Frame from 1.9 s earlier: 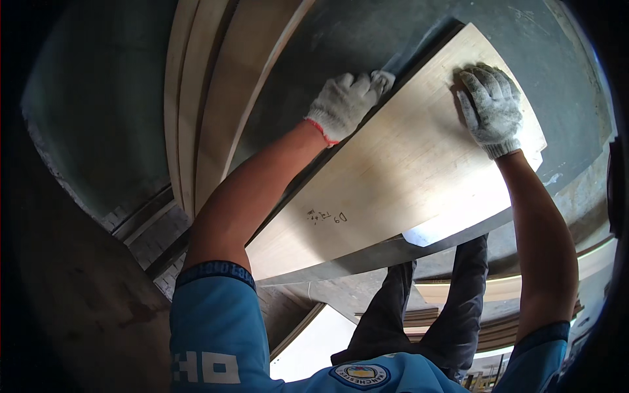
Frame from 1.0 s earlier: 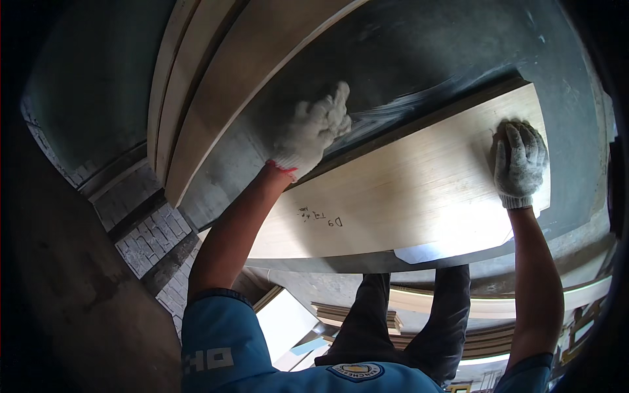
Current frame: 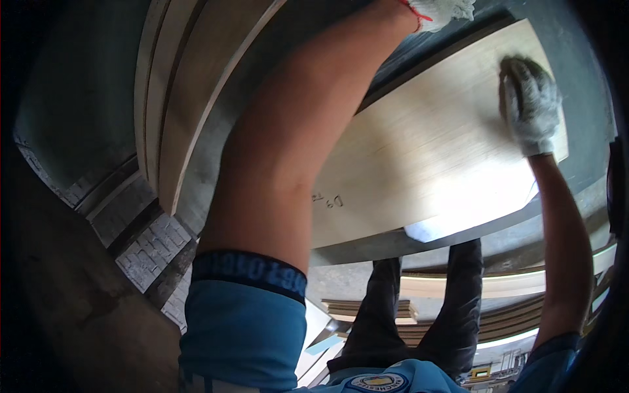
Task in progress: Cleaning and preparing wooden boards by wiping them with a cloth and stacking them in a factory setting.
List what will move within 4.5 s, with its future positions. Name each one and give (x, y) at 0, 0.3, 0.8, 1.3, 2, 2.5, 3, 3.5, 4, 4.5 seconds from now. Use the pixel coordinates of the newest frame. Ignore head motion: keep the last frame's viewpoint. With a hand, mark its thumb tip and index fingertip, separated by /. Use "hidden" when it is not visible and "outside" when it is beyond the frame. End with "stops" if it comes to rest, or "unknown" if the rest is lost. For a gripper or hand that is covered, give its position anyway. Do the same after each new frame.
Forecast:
crumpled white cloth: (460, 10) (380, 64) (281, 130) (393, 57) (297, 126) (325, 97) outside (349, 38) (408, 35) hidden
left hand: (466, 8)/outside (370, 78)/(374, 78) (278, 145)/(283, 130) (387, 67)/(397, 60) (297, 127)/(297, 114) (326, 109)/(330, 88) outside (357, 47)/(328, 19) (413, 57)/(413, 35) unknown

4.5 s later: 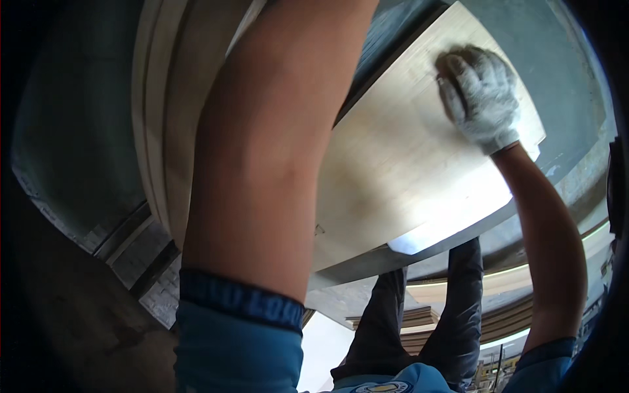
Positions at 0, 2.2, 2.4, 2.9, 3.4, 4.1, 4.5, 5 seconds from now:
crumpled white cloth: hidden (375, 301) (350, 323) (304, 329) (268, 311) (218, 287) (216, 264) (212, 264)
left hand: outside (364, 299)/(365, 291) (338, 318)/(347, 315) (307, 332)/(306, 322) (271, 323)/(272, 315) (219, 287)/(217, 286) (217, 261)/(217, 262) (210, 261)/(211, 262)

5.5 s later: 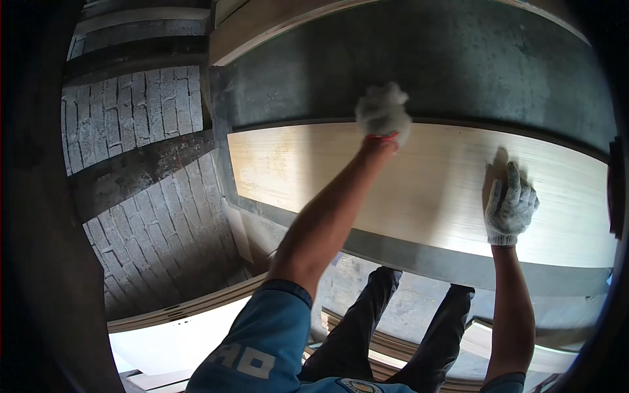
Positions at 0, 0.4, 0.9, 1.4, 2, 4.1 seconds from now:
crumpled white cloth: (388, 98) (302, 74) (459, 103) (514, 134) (583, 257) (517, 274)
left hand: (401, 98)/(400, 97) (322, 66)/(323, 76) (454, 83)/(451, 89) (479, 97)/(473, 95) (514, 217)/(521, 184) (313, 287)/(309, 270)
right hand: (502, 181)/(516, 163) (502, 180)/(516, 161) (501, 180)/(514, 162) (505, 180)/(516, 162) (531, 198)/(538, 179) (546, 263)/(553, 245)

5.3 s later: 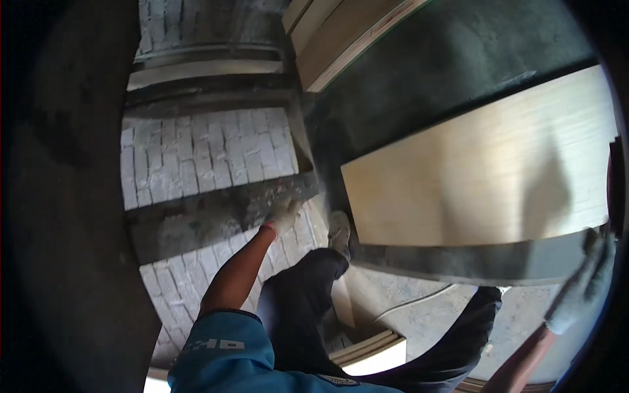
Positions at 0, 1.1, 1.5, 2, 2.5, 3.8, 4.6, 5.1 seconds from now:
wooden board marked WC T1: (354, 34) outside (385, 2) (369, 13) (369, 24) (351, 32) (394, 51) (384, 70)

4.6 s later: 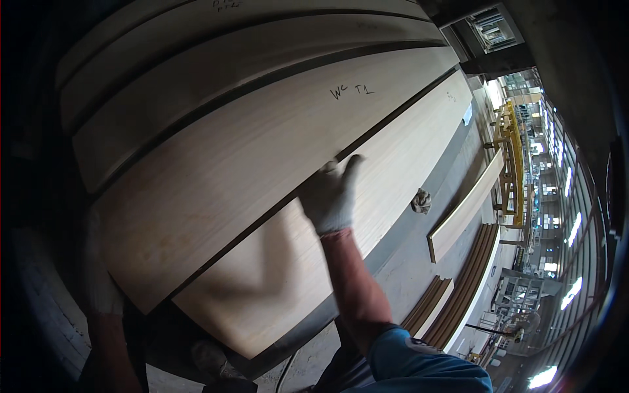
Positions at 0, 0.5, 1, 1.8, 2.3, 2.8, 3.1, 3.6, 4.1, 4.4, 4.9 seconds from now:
wooden board marked WC T1: (300, 133) (288, 156) (278, 169) (319, 208) (322, 209) (327, 227) (350, 222) (360, 215) (276, 157) (253, 141) (248, 137)
left hand: (90, 216)/(96, 211) (91, 270)/(101, 258) (122, 249)/(122, 246) (150, 334)/(139, 311) (148, 330)/(140, 315) (154, 365)/(156, 336) (182, 350)/(197, 332) (206, 332)/(224, 331) (111, 226)/(138, 219) (113, 212)/(120, 212) (101, 209)/(110, 216)
right hand: (360, 157)/(315, 142) (345, 163)/(324, 155) (337, 158)/(315, 152) (385, 169)/(361, 163) (385, 172)/(368, 165) (394, 182)/(378, 175) (399, 190)/(395, 181) (401, 192)/(399, 183) (346, 135)/(343, 144) (321, 123)/(315, 130) (298, 136)/(296, 142)

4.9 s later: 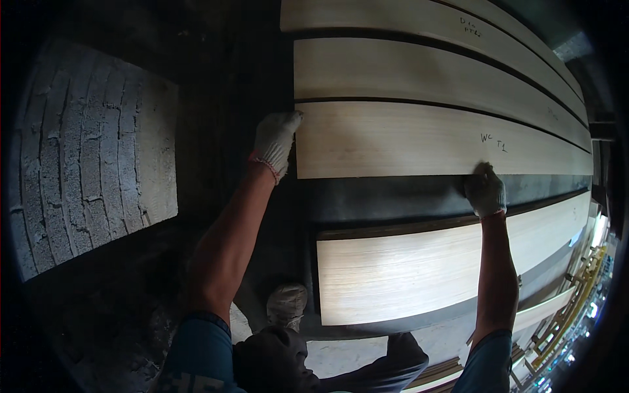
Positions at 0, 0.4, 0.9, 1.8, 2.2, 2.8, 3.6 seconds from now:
wooden board marked WC T1: (442, 140) (453, 132) stops
wooden board marked D9: (462, 260) (462, 260) (462, 260) (458, 250) (472, 251) (492, 239) (494, 238)
left hand: (299, 111)/(300, 122) (241, 55)/(256, 10) (427, 255)/(451, 225) (312, 253)/(300, 253) (311, 266)/(298, 261) (322, 244)/(310, 214) (326, 230)/(314, 203)
right hand: (482, 166)/(477, 169) (512, 189)/(504, 182) (481, 291)/(478, 286) (447, 288)/(439, 299) (439, 296)/(434, 296) (418, 290)/(407, 304) (418, 285)/(407, 299)

